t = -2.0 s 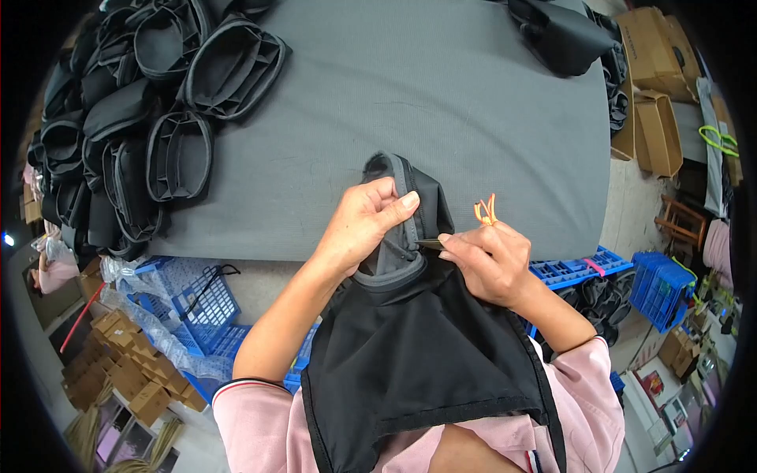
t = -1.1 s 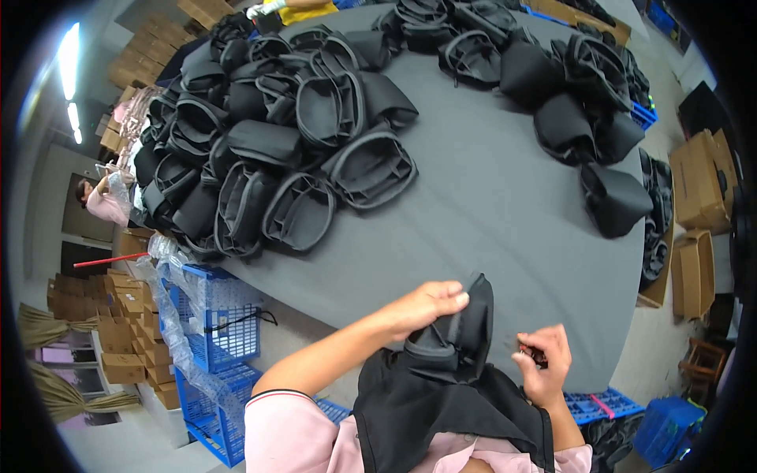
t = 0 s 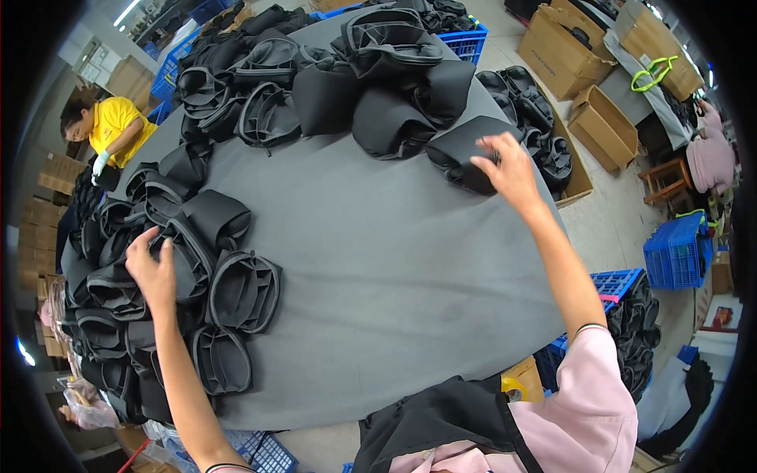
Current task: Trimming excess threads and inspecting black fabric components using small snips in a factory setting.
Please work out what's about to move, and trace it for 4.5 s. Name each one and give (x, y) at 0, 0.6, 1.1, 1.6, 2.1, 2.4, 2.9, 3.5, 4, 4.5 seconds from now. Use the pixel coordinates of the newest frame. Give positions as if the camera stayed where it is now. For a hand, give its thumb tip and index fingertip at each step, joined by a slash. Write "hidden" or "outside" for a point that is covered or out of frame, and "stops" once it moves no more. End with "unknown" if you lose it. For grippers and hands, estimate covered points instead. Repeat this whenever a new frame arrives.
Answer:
small thread snips with orange cord: (492, 154) (475, 228) (409, 318) (418, 340) (407, 337) (404, 338) (406, 353) (404, 358) (380, 352) (394, 358)
black fabric pouch: (470, 154) (402, 252) (342, 337) (337, 351) (340, 351) (341, 352) (341, 348) (343, 346) (334, 343) (377, 378)
left hand: (165, 246)/(154, 232) (424, 280)/(417, 261) (387, 344)/(377, 339) (378, 343)/(370, 350) (381, 343)/(371, 350) (381, 347)/(373, 350) (378, 344)/(375, 348) (382, 342)/(376, 345) (363, 371)/(357, 364) (420, 394)/(418, 389)
right hand: (472, 165)/(480, 151) (459, 238)/(452, 236) (396, 329)/(398, 332) (410, 346)/(413, 338) (414, 344)/(409, 333) (412, 340)/(405, 332) (410, 359)/(405, 349) (407, 364)/(403, 354) (378, 356)/(375, 349) (396, 343)/(405, 352)

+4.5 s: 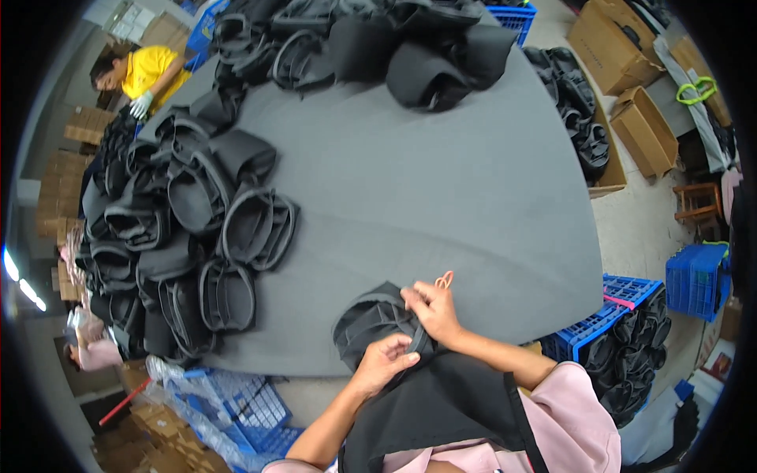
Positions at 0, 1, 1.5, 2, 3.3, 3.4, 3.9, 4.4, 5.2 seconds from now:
small thread snips with orange cord: (399, 309) (427, 327) (423, 328) (448, 320) (415, 318) (416, 313) (441, 288) (415, 261) (447, 306)
black fabric pouch: (378, 328) (369, 324) (370, 325) (373, 324) (368, 313) (369, 311) (375, 299) (382, 314) (384, 311)
left hand: (419, 353)/(418, 348) (406, 334)/(409, 331) (406, 335)/(408, 331) (413, 320)/(406, 331) (345, 282)/(361, 280) (372, 295)/(384, 298) (423, 307)/(410, 293) (410, 281)/(399, 292) (411, 280)/(402, 286)
right hand: (404, 293)/(412, 304) (432, 332)/(430, 321) (430, 335)/(427, 322) (441, 326)/(440, 314) (397, 331)/(413, 311) (401, 322)/(415, 304) (428, 290)/(435, 281) (403, 270)/(405, 272) (443, 313)/(445, 300)

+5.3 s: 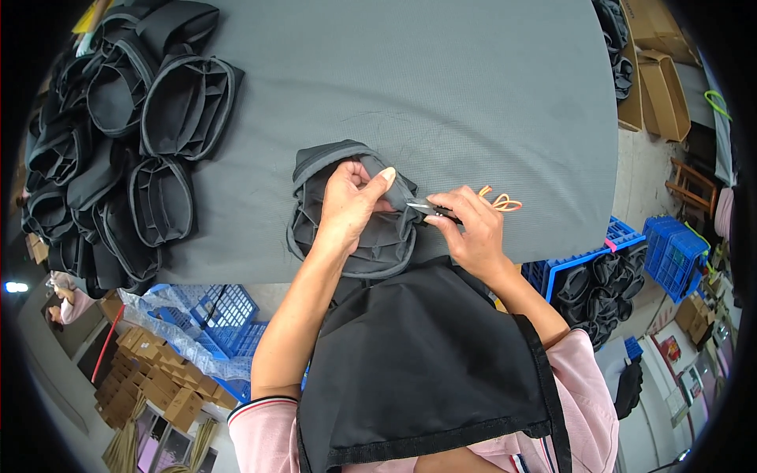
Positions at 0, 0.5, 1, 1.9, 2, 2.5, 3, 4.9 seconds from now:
small thread snips with orange cord: (435, 210) (434, 190) (428, 185) (424, 194) (420, 193) (465, 169) (412, 163) (431, 225)
black fabric pouch: (352, 209) (347, 193) (340, 192) (351, 194) (351, 194) (351, 194) (351, 196) (361, 208)
left hand: (391, 169)/(378, 175) (420, 224)/(384, 184) (386, 191)/(372, 181) (398, 180)/(383, 173) (398, 181)/(383, 173) (400, 182)/(385, 170) (418, 209)/(395, 185) (391, 197)/(390, 181)
right hand: (431, 218)/(435, 199) (412, 201)/(423, 195) (408, 199)/(412, 195) (441, 204)/(435, 187) (443, 201)/(436, 190) (449, 178)/(455, 163) (411, 160)/(418, 152) (428, 234)/(433, 216)

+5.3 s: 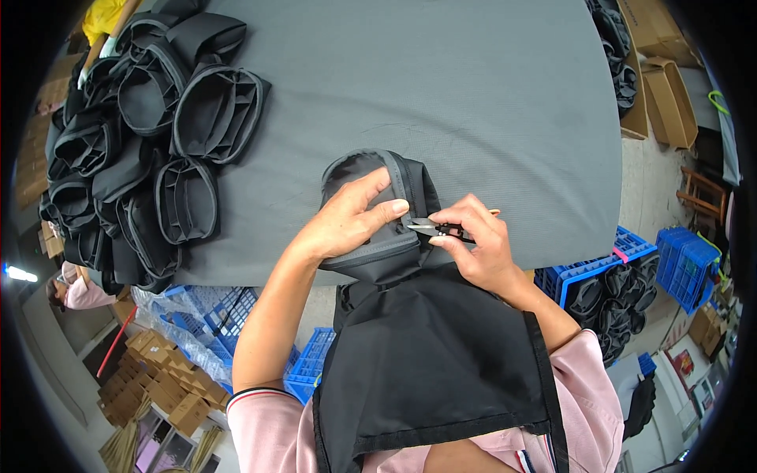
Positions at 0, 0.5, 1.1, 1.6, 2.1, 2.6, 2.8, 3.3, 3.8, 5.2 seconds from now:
small thread snips with orange cord: (440, 228) (480, 267) (450, 201) outside outside outside outside hidden hidden (408, 204)
black fabric pouch: (378, 216) (423, 194) (109, 51) (90, 142) stops
black fabric pouch: hidden hidden hidden hidden hidden hidden outside hidden outside (321, 267)
black fabric pouch: hidden hidden outside outside outside outside outside outside (431, 127) (383, 126)
black fabric pouch: hidden hidden hidden hidden hidden hidden hidden hidden outside (497, 28)
left hand: (407, 204)/(407, 189) (412, 251)/(429, 211) (57, 127)/(70, 106) outside outside outside outside (261, 3)/outside (412, 135)/(434, 102) (375, 247)/(364, 232)
right hand: (435, 237)/(438, 218) (474, 268)/(482, 262) (422, 204)/(423, 187) outside outside outside outside unknown

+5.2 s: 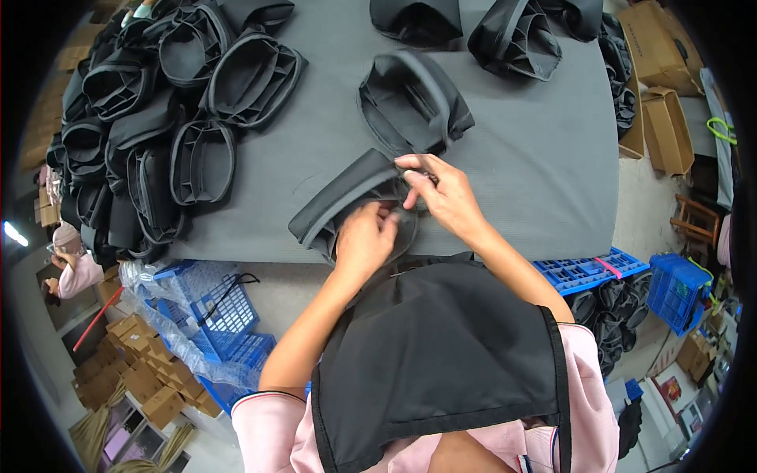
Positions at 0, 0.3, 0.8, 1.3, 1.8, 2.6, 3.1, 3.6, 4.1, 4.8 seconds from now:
small thread snips with orange cord: (429, 179) (430, 185) (415, 189) (404, 203) (393, 204) (404, 222) (417, 215) (411, 231) (444, 217) (418, 234)
black fabric pouch: (351, 210) (342, 207) (314, 197) (311, 199) (315, 201) (317, 194) (301, 191) (336, 227) (347, 204) (348, 208)
left hand: (391, 222)/(380, 208) (389, 216)/(373, 212) (369, 204)/(360, 208) (369, 205)/(362, 205) (376, 208)/(367, 210) (376, 197)/(365, 211) (375, 191)/(368, 201) (394, 247)/(384, 235) (403, 242)/(400, 227) (407, 244)/(402, 232)
right hand: (412, 179)/(407, 170) (408, 195)/(407, 192) (393, 204)/(392, 194) (412, 215)/(404, 191) (408, 214)/(399, 196) (407, 232)/(401, 213) (404, 224)/(399, 203) (411, 238)/(409, 228) (428, 222)/(431, 201) (431, 240)/(426, 222)

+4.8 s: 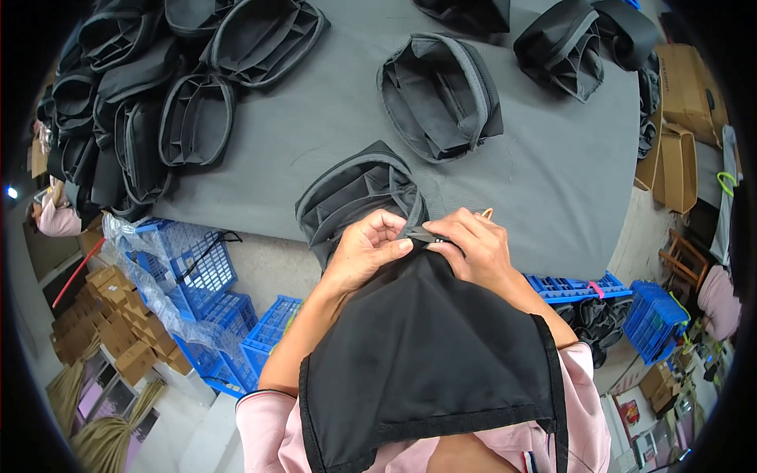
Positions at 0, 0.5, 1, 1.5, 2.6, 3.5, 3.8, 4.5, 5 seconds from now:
small thread snips with orange cord: (426, 236) (451, 223) (444, 224) (446, 222) (414, 168) (426, 205) (415, 203) (403, 185) (436, 194)
black fabric pouch: (360, 205) (372, 215) (371, 218) (374, 219) (347, 209) (343, 211) (342, 211) (333, 207) (344, 208)
left hand: (411, 244)/(408, 229) (413, 241)/(392, 251) (394, 247)/(373, 255) (393, 247)/(370, 256) (389, 186)/(382, 187) (390, 183)/(373, 175) (389, 182)/(373, 175) (370, 204)/(358, 200) (383, 188)/(371, 193)
right hand: (437, 243)/(437, 225) (445, 237)/(444, 219) (440, 234)/(437, 214) (441, 234)/(435, 214) (394, 183)/(401, 177) (415, 213)/(418, 195) (416, 211)/(417, 195) (390, 198)/(398, 195) (421, 198)/(425, 187)

